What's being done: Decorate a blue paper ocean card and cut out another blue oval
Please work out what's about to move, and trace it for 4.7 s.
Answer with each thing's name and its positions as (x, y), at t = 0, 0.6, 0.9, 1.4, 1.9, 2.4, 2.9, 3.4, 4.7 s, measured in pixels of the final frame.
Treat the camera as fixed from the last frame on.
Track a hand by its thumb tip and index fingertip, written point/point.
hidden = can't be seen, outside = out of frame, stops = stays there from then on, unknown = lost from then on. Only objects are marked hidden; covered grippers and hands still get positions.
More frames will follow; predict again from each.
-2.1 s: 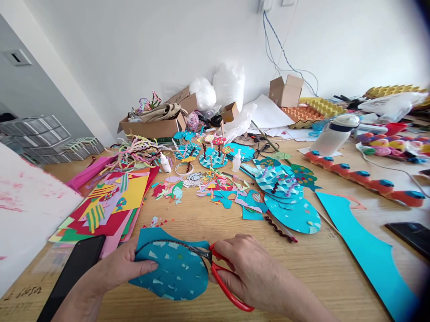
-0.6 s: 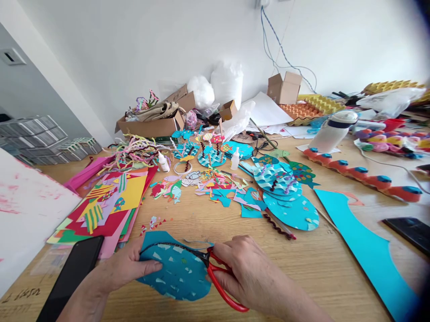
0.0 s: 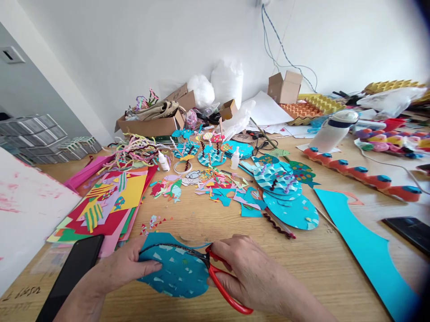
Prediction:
left hand: (158, 265)/(168, 247) (159, 266)/(169, 249) (160, 264)/(172, 246) (162, 267)/(174, 246) (165, 266)/(176, 247) (165, 266)/(176, 249) (169, 269)/(183, 248) (170, 266)/(184, 248) (173, 262)/(180, 254)
right hand: (212, 273)/(220, 270) (212, 269)/(222, 271) (212, 268)/(221, 268) (212, 270)/(223, 269) (211, 269)/(223, 270) (212, 267)/(222, 270) (210, 271)/(219, 270) (214, 264)/(225, 269) (215, 263)/(224, 267)

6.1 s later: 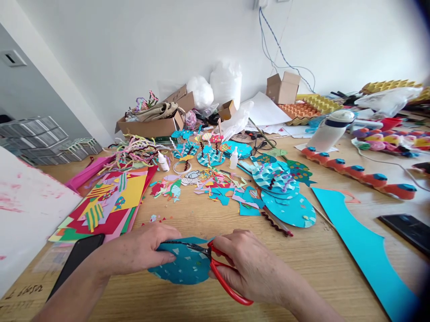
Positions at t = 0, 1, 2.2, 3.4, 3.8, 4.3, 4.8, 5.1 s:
red-handled scissors: (217, 264) (220, 263) (254, 267) (233, 230) (219, 249) (226, 250) (225, 255) (222, 255)
decorated blue oval card with paper backing: (181, 262) (183, 262) (179, 251) hidden (169, 235) (167, 243) (167, 245) (171, 249)
left hand: (174, 257)/(175, 260) (178, 255)/(174, 261) (178, 246)/(182, 248) unknown
right hand: (214, 265)/(221, 264) (217, 262)/(225, 264) (244, 265)/(254, 273) (215, 228)/(222, 228) (219, 249)/(227, 258) (216, 247)/(225, 254) (218, 252)/(226, 257) (215, 252)/(224, 258)

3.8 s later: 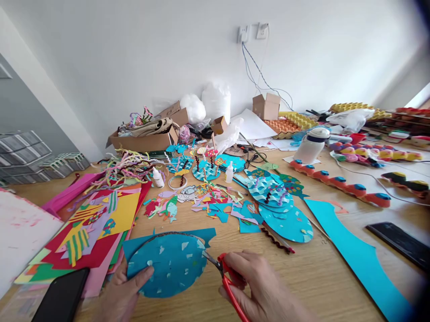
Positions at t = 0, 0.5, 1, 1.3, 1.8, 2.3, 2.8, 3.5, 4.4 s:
red-handled scissors: (226, 278) (233, 280) (233, 285) (229, 286) (223, 293) (222, 297) (223, 293) (224, 297) (220, 295)
decorated blue oval card with paper backing: (167, 264) (165, 274) (166, 277) (171, 282) (174, 290) (174, 292) (176, 289) (176, 294) (177, 294)
left hand: (153, 260)/(144, 236) (149, 271)/(143, 240) (148, 274)/(146, 255) (154, 277)/(149, 246) (158, 287)/(157, 273) (158, 289)/(157, 278) (161, 285)/(159, 277) (159, 293)/(159, 280) (155, 295)/(155, 278)
right hand: (225, 279)/(235, 290) (223, 277)/(232, 284) (225, 283)/(233, 288) (222, 284)/(231, 289) (221, 293)/(224, 292) (218, 298)/(224, 294) (220, 293)/(228, 295) (219, 297)/(226, 292) (216, 294)/(227, 296)

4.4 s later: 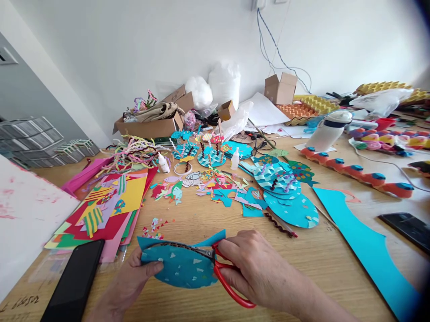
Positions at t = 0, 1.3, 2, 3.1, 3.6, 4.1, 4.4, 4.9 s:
red-handled scissors: (220, 267) (221, 269) (223, 270) (226, 271) (228, 272) (228, 275) (227, 272) (229, 271)
left hand: (161, 263)/(161, 250) (163, 264)/(165, 254) (170, 265)/(172, 259) (173, 265)/(177, 255) (173, 266)/(178, 259) (176, 269)/(179, 263) stops
right hand: (217, 266)/(227, 268) (219, 267)/(228, 270) (221, 269)/(229, 269) (222, 273)/(234, 273) (225, 273)/(233, 272) (226, 276)/(235, 276) (225, 272)/(234, 274) (227, 270)/(234, 269)

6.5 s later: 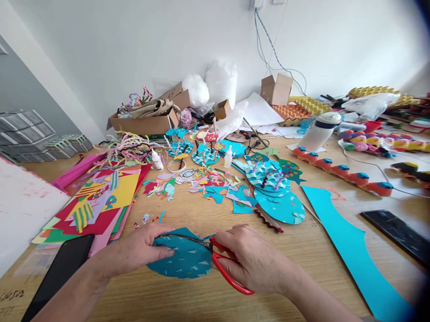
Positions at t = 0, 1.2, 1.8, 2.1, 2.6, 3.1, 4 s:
left hand: (176, 254)/(184, 246) (178, 260)/(193, 250) (175, 259)/(183, 258) (177, 261)/(187, 256) (178, 259)/(186, 253) (179, 255)/(176, 258) (181, 256)/(176, 261)

